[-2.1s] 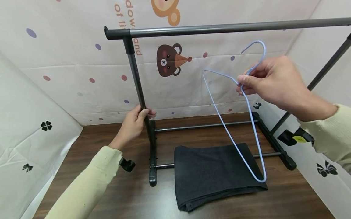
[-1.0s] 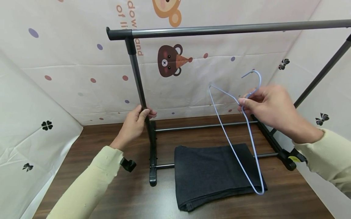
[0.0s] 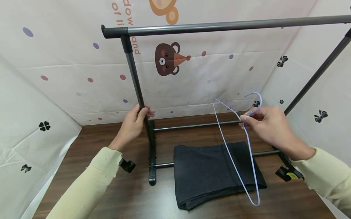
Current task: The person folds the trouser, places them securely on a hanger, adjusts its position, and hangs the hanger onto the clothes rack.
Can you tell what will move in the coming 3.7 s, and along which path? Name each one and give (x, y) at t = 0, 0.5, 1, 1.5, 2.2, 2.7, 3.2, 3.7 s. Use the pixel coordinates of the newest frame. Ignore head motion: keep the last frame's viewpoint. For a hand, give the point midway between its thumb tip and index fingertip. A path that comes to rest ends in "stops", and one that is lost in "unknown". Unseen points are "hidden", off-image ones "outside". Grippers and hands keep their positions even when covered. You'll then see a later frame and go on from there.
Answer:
light blue wire hanger: (239, 140) (238, 152) (236, 158) (236, 160) (237, 163) (239, 163) (231, 161) (219, 159)
folded dark gray trousers: (216, 173) (216, 173) (216, 173) (216, 173) (216, 173) (216, 172) (210, 167) (198, 161)
left hand: (149, 109) (142, 112) (140, 129) (148, 143) (173, 161) (184, 169) (182, 159) (175, 150)
right hand: (244, 120) (245, 131) (246, 137) (246, 139) (249, 144) (250, 145) (245, 143) (234, 145)

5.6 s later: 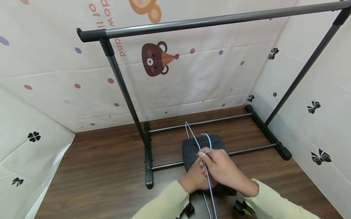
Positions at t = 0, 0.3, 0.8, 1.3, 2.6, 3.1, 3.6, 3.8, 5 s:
light blue wire hanger: (204, 167) (202, 165) (200, 160) (204, 150) (215, 127) (216, 125) (216, 124) (217, 122) (217, 119)
folded dark gray trousers: (207, 159) (206, 162) (204, 170) (207, 162) (199, 140) (202, 138) (201, 138) (202, 137) (202, 135)
left hand: (217, 177) (222, 175) (190, 157) (189, 145) (177, 141) (147, 140) (129, 126) (128, 121) (140, 106)
right hand: (200, 161) (195, 153) (193, 143) (195, 131) (208, 91) (211, 89) (210, 87) (211, 87) (211, 83)

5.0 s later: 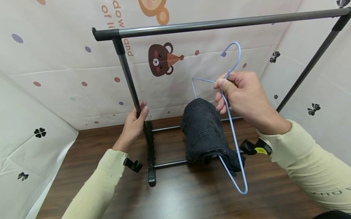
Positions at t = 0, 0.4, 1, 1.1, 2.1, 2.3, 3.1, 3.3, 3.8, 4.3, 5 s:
light blue wire hanger: (222, 118) (223, 115) (227, 109) (228, 108) (234, 103) (237, 101) (251, 99) (254, 98) (260, 94) (265, 85) (274, 70)
folded dark gray trousers: (207, 133) (208, 131) (211, 129) (212, 128) (216, 125) (218, 125) (229, 124) (231, 124) (236, 121) (239, 117) (246, 110)
left hand: (146, 104) (150, 109) stops
right hand: (217, 84) (218, 80) (221, 73) (222, 72) (229, 62) (232, 61) (246, 59) (249, 57) (254, 54) (260, 44) (269, 25)

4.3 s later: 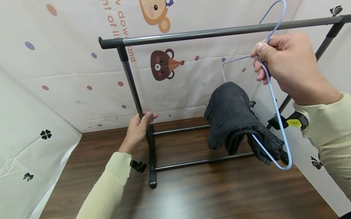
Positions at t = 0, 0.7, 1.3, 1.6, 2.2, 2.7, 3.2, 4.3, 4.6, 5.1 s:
light blue wire hanger: (261, 88) (269, 74) (270, 71) (267, 71) (264, 73) (262, 72) (261, 71) (257, 74) (256, 74) (254, 76)
folded dark gray trousers: (237, 119) (243, 112) (247, 111) (244, 112) (242, 112) (241, 111) (240, 111) (238, 113) stops
right hand: (255, 50) (263, 33) (264, 26) (264, 27) (264, 29) (261, 30) (258, 31) (253, 37) (252, 37) (250, 39)

